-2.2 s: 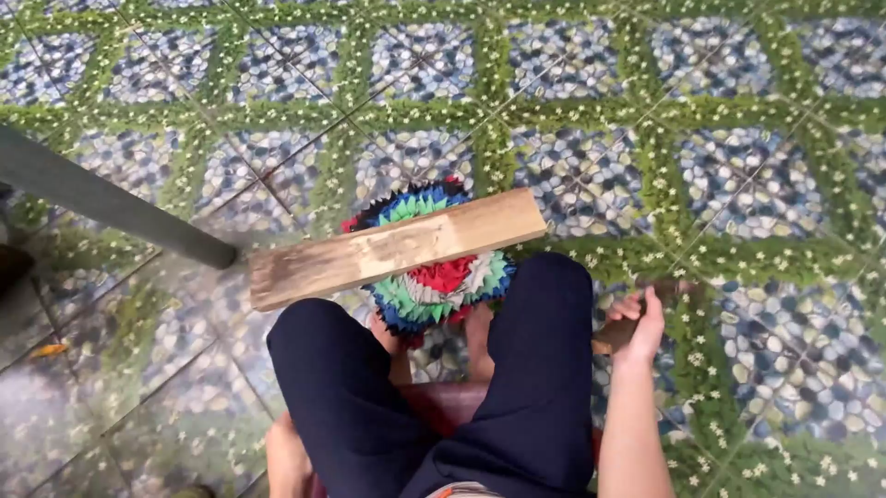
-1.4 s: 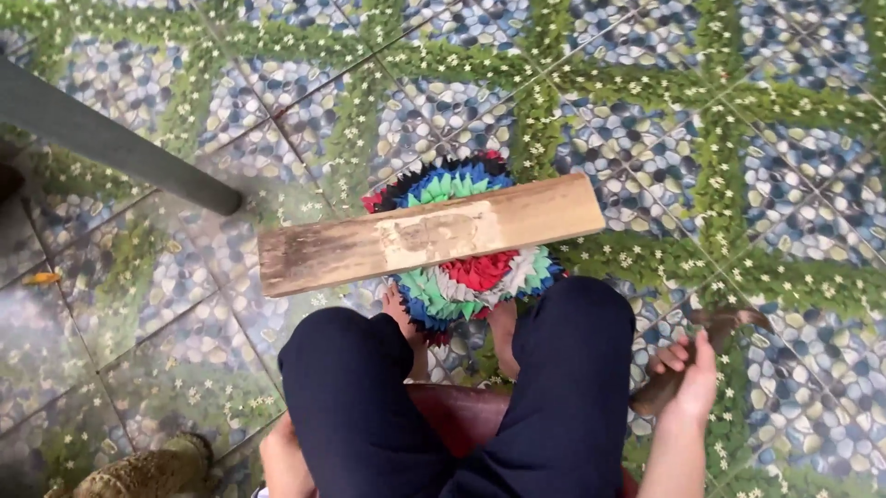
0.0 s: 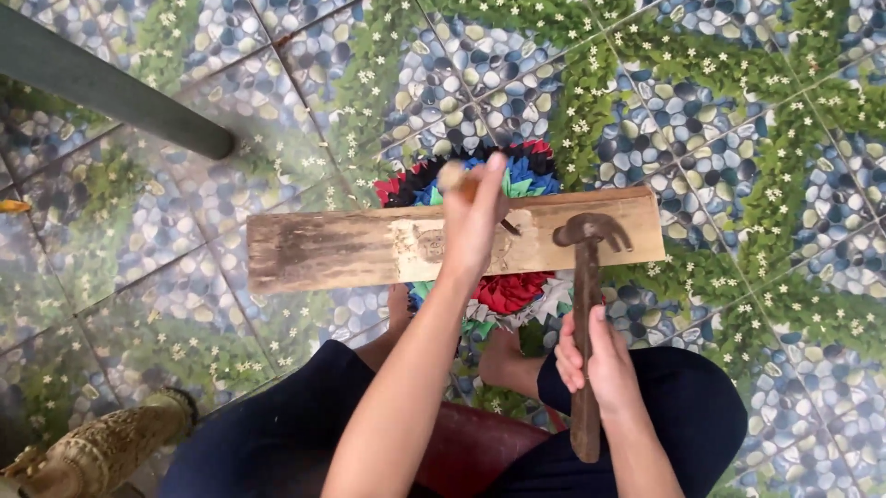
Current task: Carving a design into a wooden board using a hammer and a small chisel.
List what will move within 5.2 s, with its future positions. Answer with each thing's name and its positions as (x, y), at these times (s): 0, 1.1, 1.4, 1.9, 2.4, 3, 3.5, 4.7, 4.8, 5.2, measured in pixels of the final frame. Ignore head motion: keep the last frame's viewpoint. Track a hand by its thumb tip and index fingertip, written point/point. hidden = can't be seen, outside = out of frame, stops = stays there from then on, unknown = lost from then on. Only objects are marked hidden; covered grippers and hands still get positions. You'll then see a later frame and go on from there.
claw hammer with dark wooden handle: (587, 318) (661, 211) (666, 211) (663, 218) (665, 229) (584, 223) (583, 229) (577, 231) (577, 232) (580, 221)
small chisel with orange wooden handle: (478, 198) (537, 174) (549, 179) (555, 184) (562, 185) (550, 162) (551, 169) (486, 173) (488, 173) (495, 166)
left hand: (499, 159)/(493, 202) (564, 172)/(557, 185) (580, 184)/(565, 195) (584, 185)/(598, 178) (591, 189)/(589, 197) (576, 148)/(554, 149) (574, 158)/(549, 171) (487, 153)/(494, 167) (492, 153)/(499, 164) (498, 149)/(502, 153)
right hand: (596, 306)/(561, 335) (681, 203)/(640, 267) (688, 195)/(639, 257) (675, 184)/(638, 246) (687, 202)/(636, 260) (585, 202)/(562, 240) (577, 203)/(561, 233) stops

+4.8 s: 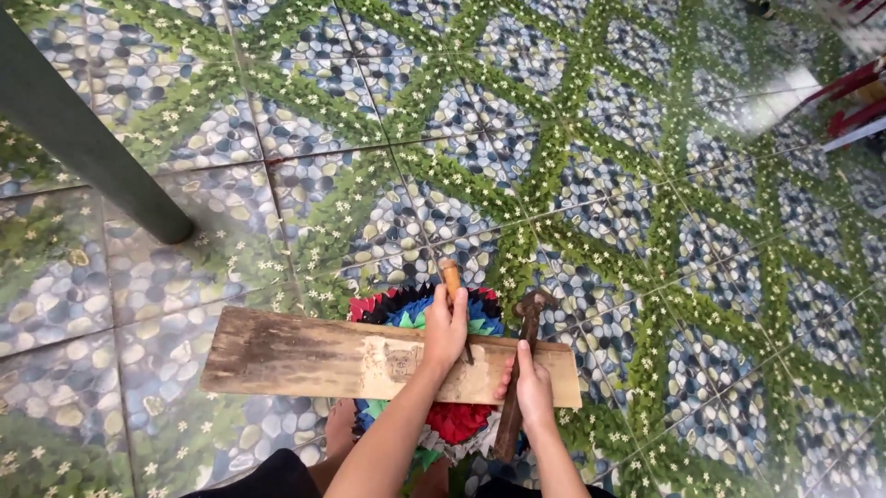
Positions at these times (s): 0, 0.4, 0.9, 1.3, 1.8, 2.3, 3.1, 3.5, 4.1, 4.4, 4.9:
claw hammer with dark wooden handle: (521, 365) (520, 357) (523, 354) (523, 353) (569, 323) (563, 314) (562, 329) (562, 318) (520, 348) stops
small chisel with orange wooden handle: (457, 306) (461, 301) (461, 299) (467, 303) (481, 308) (483, 314) (484, 317) (483, 320) (487, 310) (476, 305) (475, 305)
left hand: (463, 290)/(465, 300) (466, 288)/(466, 292) (462, 287)/(470, 291) (470, 293)/(472, 303) (488, 308)/(484, 312) (491, 311)/(487, 318) (489, 314)/(485, 317) (490, 318)/(487, 318) (500, 307)/(482, 317) (489, 295)/(483, 309) (485, 296)/(478, 308)
right hand: (522, 341)/(505, 366) (520, 338)/(505, 364) (524, 336)/(507, 361) (525, 336)/(507, 360) (580, 318)/(546, 350) (556, 294)/(547, 339) (554, 302)/(546, 350) (561, 308)/(545, 346) (522, 336)/(503, 362) stops

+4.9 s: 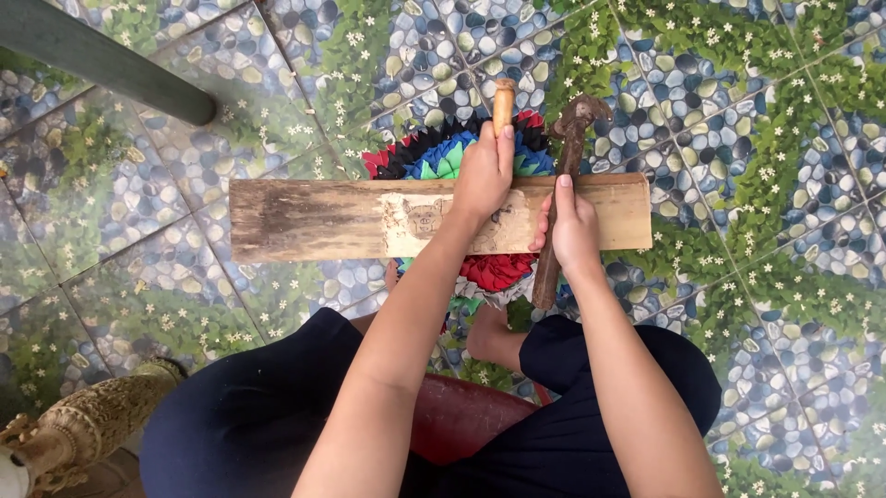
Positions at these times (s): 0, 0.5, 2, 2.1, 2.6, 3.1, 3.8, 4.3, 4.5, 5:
claw hammer with dark wooden handle: (561, 191) (600, 151) (570, 192) (568, 192) (560, 188) stops
small chisel with orange wooden handle: (501, 142) (514, 143) (522, 146) (522, 149) (500, 153) (492, 146) (492, 146) (486, 149) (490, 148) (477, 144)
left hand: (511, 129)/(507, 146) (527, 137)/(521, 147) (537, 144)/(519, 156) (541, 148)/(519, 159) (512, 137)/(508, 157) (506, 136)/(496, 148) (503, 140)/(498, 152) (491, 140)/(490, 153) (498, 141)/(496, 154) (491, 135)/(492, 147)
right hand: (565, 173)/(542, 206) (614, 132)/(577, 176) (576, 178)/(548, 209) (575, 175)/(546, 209) (566, 174)/(540, 207) stops

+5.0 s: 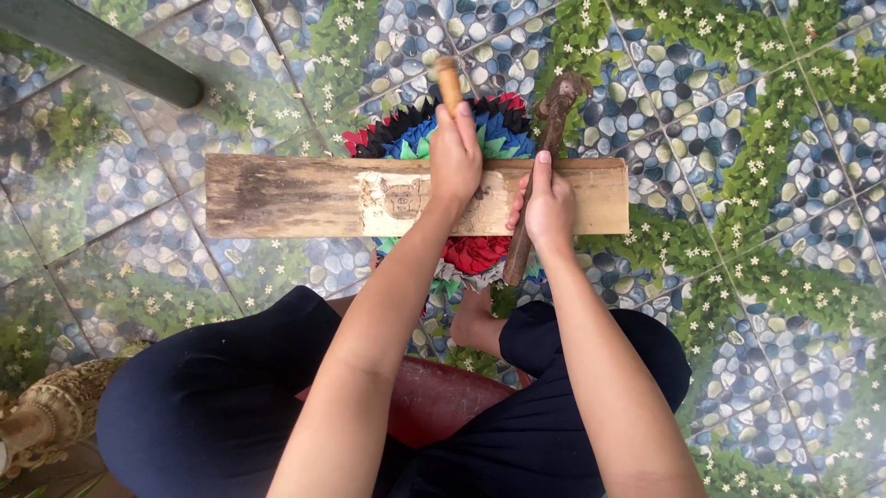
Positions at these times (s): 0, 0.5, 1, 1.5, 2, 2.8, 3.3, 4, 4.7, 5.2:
small chisel with orange wooden handle: (457, 118) (486, 179) (464, 213) (477, 211) (467, 171) (463, 191) (467, 202) (464, 199) (454, 125) (459, 188)
left hand: (471, 107)/(472, 122) (490, 197)/(483, 188) (463, 220)/(475, 208) (476, 227)/(473, 207) (460, 179)/(456, 161) (475, 207)/(477, 193) (472, 218)/(467, 211) (462, 207)/(462, 204) (458, 150)/(462, 105) (478, 205)/(474, 189)

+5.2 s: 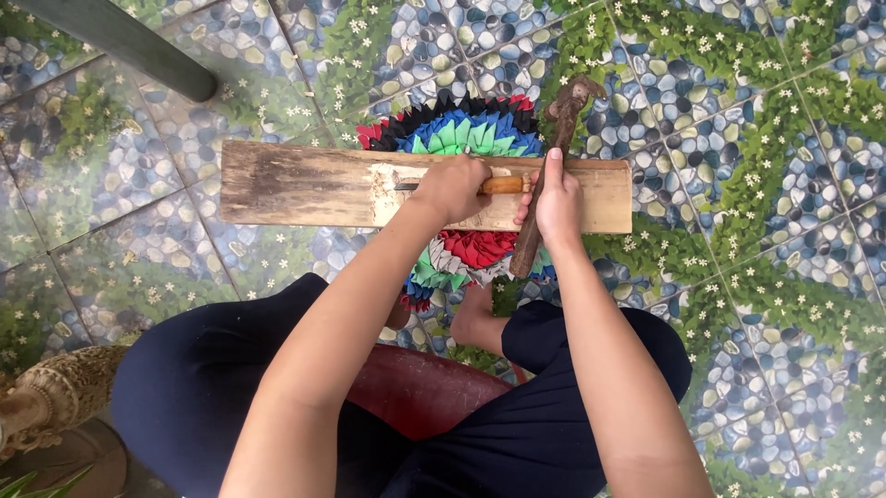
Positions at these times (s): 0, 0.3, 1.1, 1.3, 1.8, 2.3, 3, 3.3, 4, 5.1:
small chisel with orange wooden handle: (468, 185) (468, 181) (467, 191) (467, 198) (470, 197) (470, 197) (471, 200) (472, 199) (461, 121) (468, 173)
left hand: (486, 202)/(482, 187) (484, 197)/(474, 186) (488, 206)/(479, 195) (486, 214)/(476, 203) (485, 214)/(476, 202) (485, 213)/(478, 200) (487, 219)/(475, 203) (485, 216)/(476, 202) (495, 121)/(474, 128) (488, 186)/(478, 175)

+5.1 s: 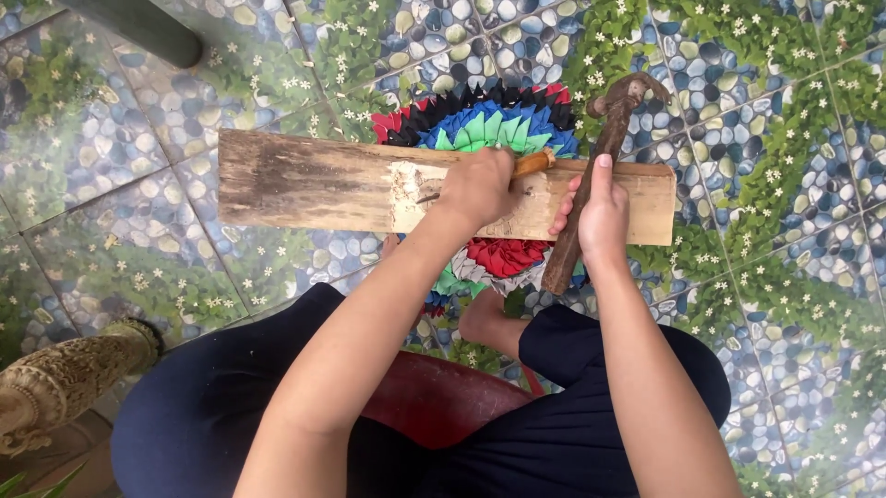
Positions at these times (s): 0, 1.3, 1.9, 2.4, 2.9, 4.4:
small chisel with orange wooden handle: (493, 176) (494, 177) (492, 168) (502, 175) (511, 142) (515, 127)
left hand: (516, 192)/(504, 177) (510, 195)/(504, 164) (513, 191)/(503, 165) (516, 231)/(512, 188) (539, 176)/(515, 152) (525, 146)/(515, 140)

